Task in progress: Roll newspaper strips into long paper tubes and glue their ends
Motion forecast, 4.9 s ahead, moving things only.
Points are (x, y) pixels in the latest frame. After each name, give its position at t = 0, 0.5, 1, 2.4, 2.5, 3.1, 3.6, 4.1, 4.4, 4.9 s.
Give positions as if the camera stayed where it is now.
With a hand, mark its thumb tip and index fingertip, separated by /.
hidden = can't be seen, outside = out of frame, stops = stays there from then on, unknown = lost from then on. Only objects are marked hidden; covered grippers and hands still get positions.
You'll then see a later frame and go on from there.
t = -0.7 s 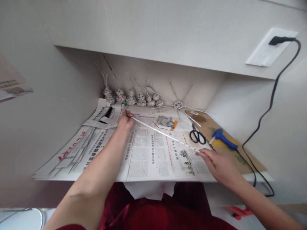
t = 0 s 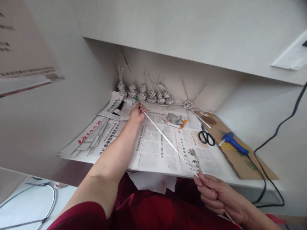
long rolled newspaper tube: (186, 163) (183, 158) (184, 150) (176, 153) (176, 154) (174, 151) (174, 143) (174, 145) (176, 145) (178, 143)
left hand: (138, 102)/(139, 103) (136, 102)/(138, 103) (134, 102)/(137, 104) (140, 102)/(141, 104) (141, 102)/(142, 104) (141, 102)/(143, 104) (142, 102)/(144, 103) (146, 101)/(149, 103) (150, 102)/(153, 103) (153, 104)/(156, 105)
right hand: (198, 173)/(198, 185) (199, 172)/(201, 185) (194, 165)/(194, 166) (179, 153)/(180, 163) (179, 155)/(180, 166) (174, 148)/(175, 158) (170, 140)/(172, 147) (170, 139)/(170, 146) (173, 137)/(174, 145) (174, 140)/(174, 146)

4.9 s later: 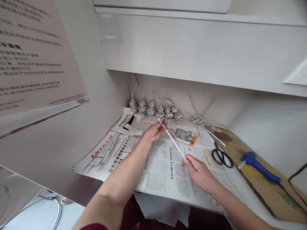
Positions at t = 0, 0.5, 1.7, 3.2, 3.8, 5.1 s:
long rolled newspaper tube: (189, 163) (192, 163) (189, 160) (197, 177) (202, 186) (189, 161)
right hand: (184, 159)/(186, 167) (185, 159)/(185, 161) (182, 155)/(184, 161) (186, 156)/(185, 165) (187, 154)/(181, 162) (185, 162)/(188, 167)

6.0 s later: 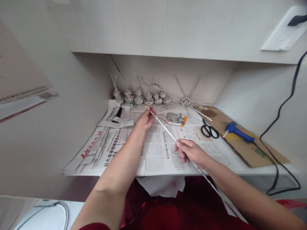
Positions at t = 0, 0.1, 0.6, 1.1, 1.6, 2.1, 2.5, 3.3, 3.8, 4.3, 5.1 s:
long rolled newspaper tube: (190, 161) (188, 155) (190, 157) (179, 144) (177, 137) (188, 154) (188, 155) (191, 156) (186, 146) (188, 146) (190, 147)
left hand: (149, 107)/(152, 107) (149, 107)/(153, 108) (150, 107)/(153, 108) (152, 107)/(155, 109) (153, 107)/(156, 109) (156, 109)/(159, 110) (157, 109)/(161, 111) (158, 110)/(162, 111) (155, 110)/(159, 110) (159, 111)/(163, 112) (161, 112)/(164, 114)
right hand: (177, 142)/(177, 150) (177, 143)/(178, 151) (175, 140)/(175, 146) (171, 135)/(173, 141) (168, 132)/(172, 136) (167, 130)/(170, 136) (169, 129)/(170, 135) (168, 126)/(170, 133) (166, 121)/(169, 129) (169, 120)/(171, 128) (168, 122)/(168, 129)

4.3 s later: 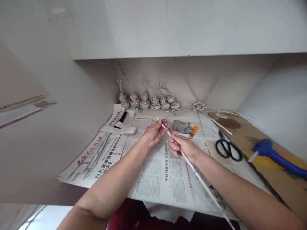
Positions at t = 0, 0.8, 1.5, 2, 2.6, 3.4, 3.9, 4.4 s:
left hand: (161, 120)/(166, 121) (163, 121)/(166, 123) (165, 122)/(169, 124) (166, 123)/(169, 125) (166, 123)/(170, 124) (167, 123)/(169, 127) (168, 124)/(169, 128) (170, 126)/(172, 128)

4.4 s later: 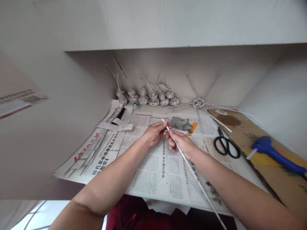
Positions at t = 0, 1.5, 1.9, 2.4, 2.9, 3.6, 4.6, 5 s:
left hand: (169, 122)/(170, 124) (170, 124)/(170, 127) (169, 123)/(170, 127) (167, 122)/(168, 124) (167, 123)/(168, 123) (169, 126)/(169, 124) (169, 126)/(169, 125) (178, 132)/(177, 132)
right hand: (169, 129)/(169, 138) (168, 129)/(169, 137) (170, 129)/(170, 137) (169, 130)/(169, 138) (169, 129)/(170, 139) (169, 130)/(170, 137) (172, 126)/(172, 132) (172, 129)/(176, 130)

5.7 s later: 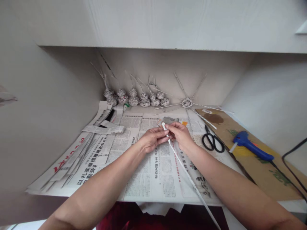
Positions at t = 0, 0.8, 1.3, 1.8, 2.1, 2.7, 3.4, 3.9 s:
long rolled newspaper tube: (187, 171) (183, 172) (186, 177) (187, 177) (185, 170) (178, 160) stops
blue hot glue gun: (249, 145) (249, 145) (247, 143) (219, 127) (197, 115) (175, 126) (174, 128) (174, 129)
left hand: (168, 132)/(168, 130) (167, 133)/(165, 129) (166, 132)/(164, 127) (166, 131)/(165, 126) (162, 127)/(161, 123) (159, 124)/(158, 120) stops
right hand: (166, 124)/(170, 128) (166, 127)/(169, 130) (253, 151)/(252, 141) unknown

